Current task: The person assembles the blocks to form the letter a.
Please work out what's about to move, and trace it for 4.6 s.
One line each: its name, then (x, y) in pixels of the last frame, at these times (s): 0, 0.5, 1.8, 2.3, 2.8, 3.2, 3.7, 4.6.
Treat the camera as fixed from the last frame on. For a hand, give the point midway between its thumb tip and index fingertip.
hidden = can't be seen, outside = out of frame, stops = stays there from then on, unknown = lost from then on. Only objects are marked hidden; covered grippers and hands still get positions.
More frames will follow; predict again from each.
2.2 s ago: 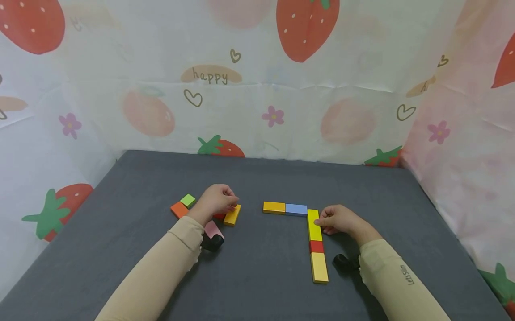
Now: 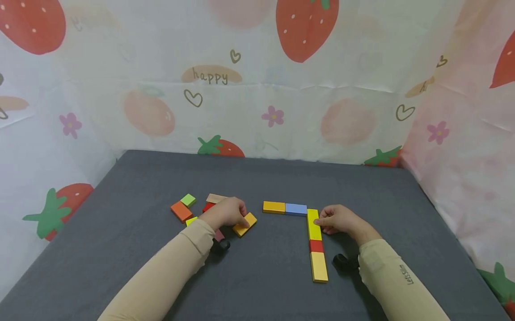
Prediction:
golden yellow rectangular block: (245, 225) (254, 222) (295, 240) stops
left hand: (245, 218) (254, 217) (292, 232) (294, 231) (295, 233) (296, 234) (286, 222) (238, 216)

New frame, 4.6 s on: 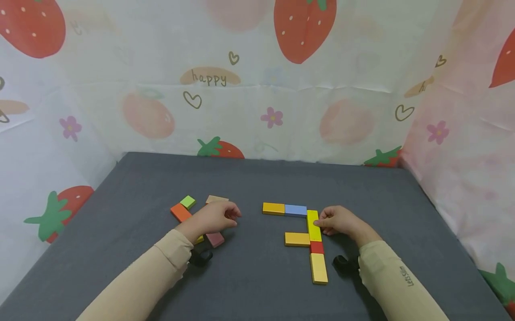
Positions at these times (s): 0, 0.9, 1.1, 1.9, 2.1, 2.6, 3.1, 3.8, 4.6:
pink rectangular block: (215, 238) (214, 234) (213, 234) (215, 234) (216, 233) (220, 229) (230, 228) (256, 233) (272, 237)
left hand: (237, 217) (217, 223) (216, 227) (214, 229) (217, 228) (220, 223) (229, 223) (254, 227) (269, 230)

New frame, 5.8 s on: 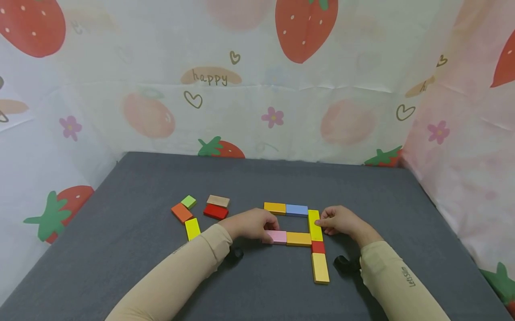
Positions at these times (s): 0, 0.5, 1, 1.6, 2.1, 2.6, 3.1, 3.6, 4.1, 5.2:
bright yellow rectangular block: (192, 229) (192, 229) (192, 229) (192, 229) (192, 229) (192, 229) (199, 233) (203, 232) (204, 231) (208, 233)
left hand: (272, 233) (272, 234) (269, 229) (242, 216) (218, 215) (204, 221) (199, 224) (199, 224) (201, 225) (207, 225)

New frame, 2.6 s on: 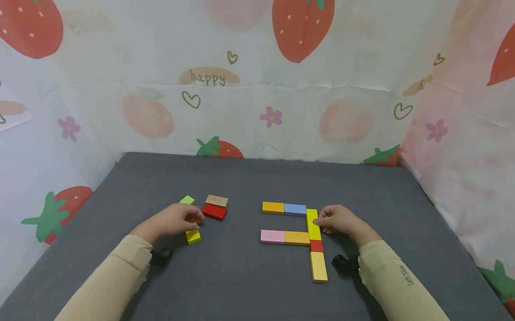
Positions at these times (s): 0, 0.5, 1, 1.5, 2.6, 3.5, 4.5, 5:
bright yellow rectangular block: (193, 235) (193, 231) (197, 231) (199, 230) (204, 232) (243, 239) (252, 247) (254, 247)
left hand: (203, 220) (198, 224) (198, 224) (199, 225) (205, 225) (240, 229) (249, 236) (249, 236)

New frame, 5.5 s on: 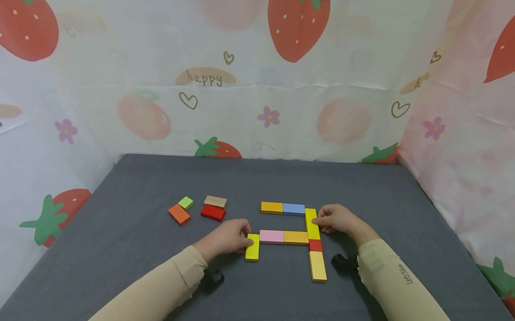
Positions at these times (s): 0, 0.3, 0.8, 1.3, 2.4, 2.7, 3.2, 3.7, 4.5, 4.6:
orange rectangular block: (179, 214) (179, 214) (179, 214) (179, 214) (181, 215) (182, 215) (183, 214) (187, 216) (218, 226) (224, 229)
left hand: (250, 236) (250, 235) (245, 231) (216, 212) (183, 206) (184, 208) (186, 207) (192, 207) (219, 215) (223, 219)

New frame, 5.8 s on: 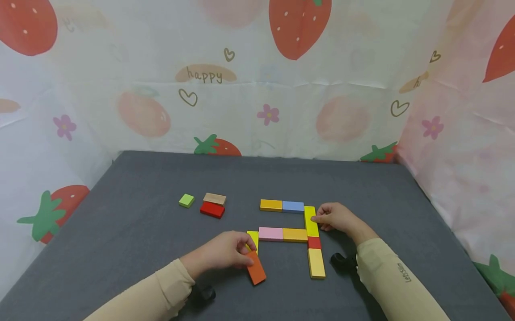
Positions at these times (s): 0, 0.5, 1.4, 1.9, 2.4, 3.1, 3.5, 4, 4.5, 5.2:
red rectangular block: (212, 210) (212, 210) (212, 210) (212, 210) (212, 210) (212, 210) (215, 209) (214, 209) (213, 218) (221, 219)
left hand: (252, 252) (248, 258) (250, 260) (251, 260) (242, 240) (217, 205) (216, 206) (215, 207) (214, 215) (224, 218)

